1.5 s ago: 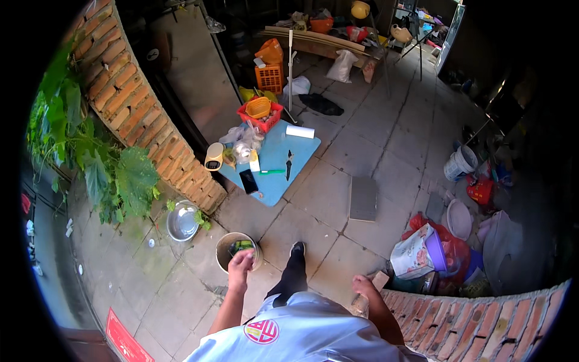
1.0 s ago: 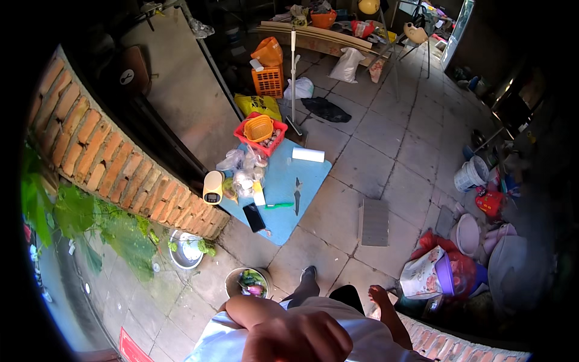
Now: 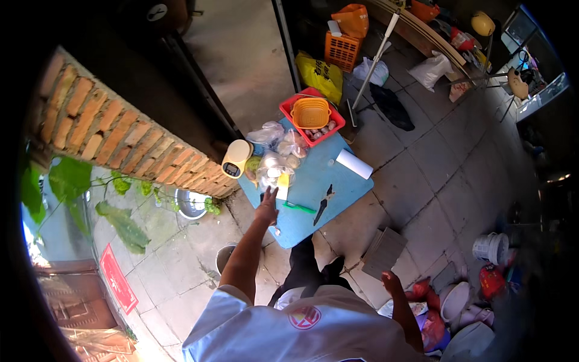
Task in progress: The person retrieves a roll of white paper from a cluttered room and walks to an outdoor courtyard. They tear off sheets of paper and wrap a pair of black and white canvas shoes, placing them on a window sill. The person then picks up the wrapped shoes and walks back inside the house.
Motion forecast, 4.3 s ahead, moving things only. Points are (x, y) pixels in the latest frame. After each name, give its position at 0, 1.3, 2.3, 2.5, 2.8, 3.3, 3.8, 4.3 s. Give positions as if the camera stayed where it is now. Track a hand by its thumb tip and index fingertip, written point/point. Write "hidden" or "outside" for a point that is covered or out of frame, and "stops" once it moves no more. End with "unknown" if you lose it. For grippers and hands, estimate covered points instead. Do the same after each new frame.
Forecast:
small clear plastic bag with white contents: (272, 170) (276, 185) (391, 292) (382, 287) (368, 310) (290, 316) (226, 348) (200, 353)
left hand: (277, 211)/(277, 187) (271, 168)/(270, 173) (410, 286)/(405, 288) (395, 292)/(393, 295) (380, 300)/(378, 304) (290, 325)/(294, 326) (215, 351)/(210, 343) outside/(187, 360)
right hand: (380, 277)/(380, 273) (356, 267)/(358, 263) (408, 288)/(412, 286) (393, 294)/(398, 292) (378, 308)/(384, 299) (293, 333)/(291, 325) (221, 336)/(222, 337) (193, 353)/(193, 351)

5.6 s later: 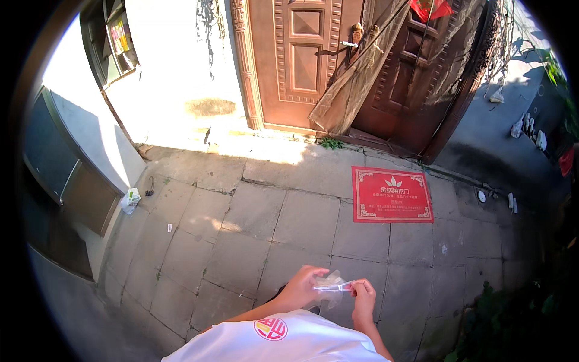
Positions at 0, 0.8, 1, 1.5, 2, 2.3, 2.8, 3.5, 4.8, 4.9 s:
small clear plastic bag with white contents: (329, 290) (375, 161) (381, 147) (396, 100) (388, 76) (382, 66) (355, 74) (343, 70) (351, 52) (352, 53)
brown paneled door leaf with red decoration: (412, 77) (412, 77) (412, 77) (412, 77) (416, 61) (417, 67) (410, 68) (418, 62) (424, 91) (413, 91)
brown mesh door curtain: (357, 77) (357, 77) (357, 77) (357, 77) (357, 77) (350, 50) (282, 65) hidden hidden hidden
left hand: (319, 292)/(328, 276) (373, 153)/(370, 158) (382, 133)/(382, 138) (391, 102)/(392, 102) (390, 74)/(390, 76) (377, 64)/(376, 65) (351, 70)/(349, 71) (337, 68)/(339, 69) (347, 50)/(347, 52) (350, 50)/(349, 52)
right hand: (351, 284)/(349, 288) (381, 173)/(376, 171) (387, 147)/(382, 149) (405, 109)/(405, 108) (400, 68)/(398, 57) (400, 68)/(397, 60) (388, 67)/(388, 60) (358, 60)/(358, 57) (365, 76)/(367, 78) (361, 77)/(363, 79)

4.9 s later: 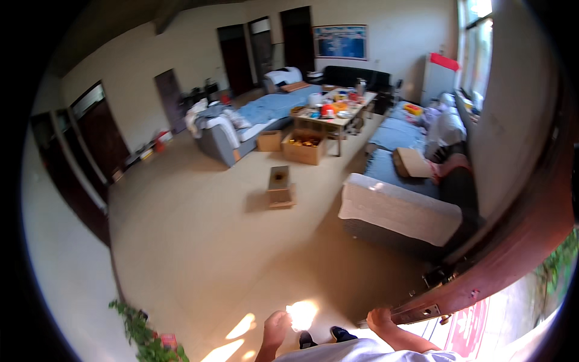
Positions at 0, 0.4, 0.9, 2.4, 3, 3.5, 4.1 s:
small clear plastic bag with white contents: (302, 315) (296, 316) (325, 318) (297, 315) (248, 265) (245, 200) (271, 157)
brown paneled door leaf with red decoration: (502, 262) (544, 257) (553, 263) hidden hidden hidden hidden
left hand: (289, 317)/(291, 319) (295, 304)/(295, 307) (321, 310)/(319, 310) (288, 300)/(288, 298) (243, 252)/(242, 250) (236, 199)/(235, 198) (265, 154)/(268, 152)
right hand: (371, 319)/(375, 316) (434, 325)/(440, 316) (487, 344)/(493, 344) (301, 306)/(298, 298) (250, 271)/(251, 267) (247, 208)/(248, 204) (274, 162)/(276, 158)

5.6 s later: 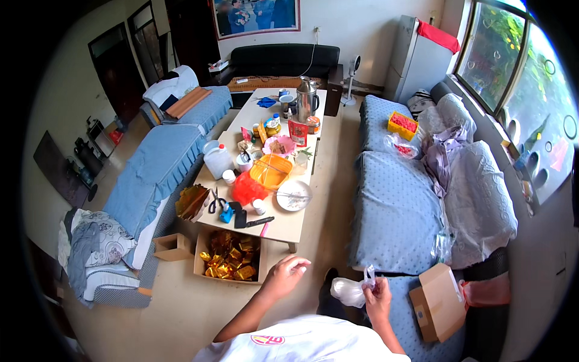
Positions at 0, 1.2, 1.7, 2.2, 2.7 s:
small clear plastic bag with white contents: (349, 291) (333, 130) (303, 103) (287, 120) (280, 119)
left hand: (303, 270)/(306, 264) (271, 177)/(270, 176) (291, 160)/(290, 159) (306, 154)/(303, 155) (301, 160)/(298, 160)
right hand: (365, 286)/(371, 285) (345, 135)/(349, 133) (308, 108)/(311, 106) (296, 118)/(296, 116) (324, 129)/(324, 130)

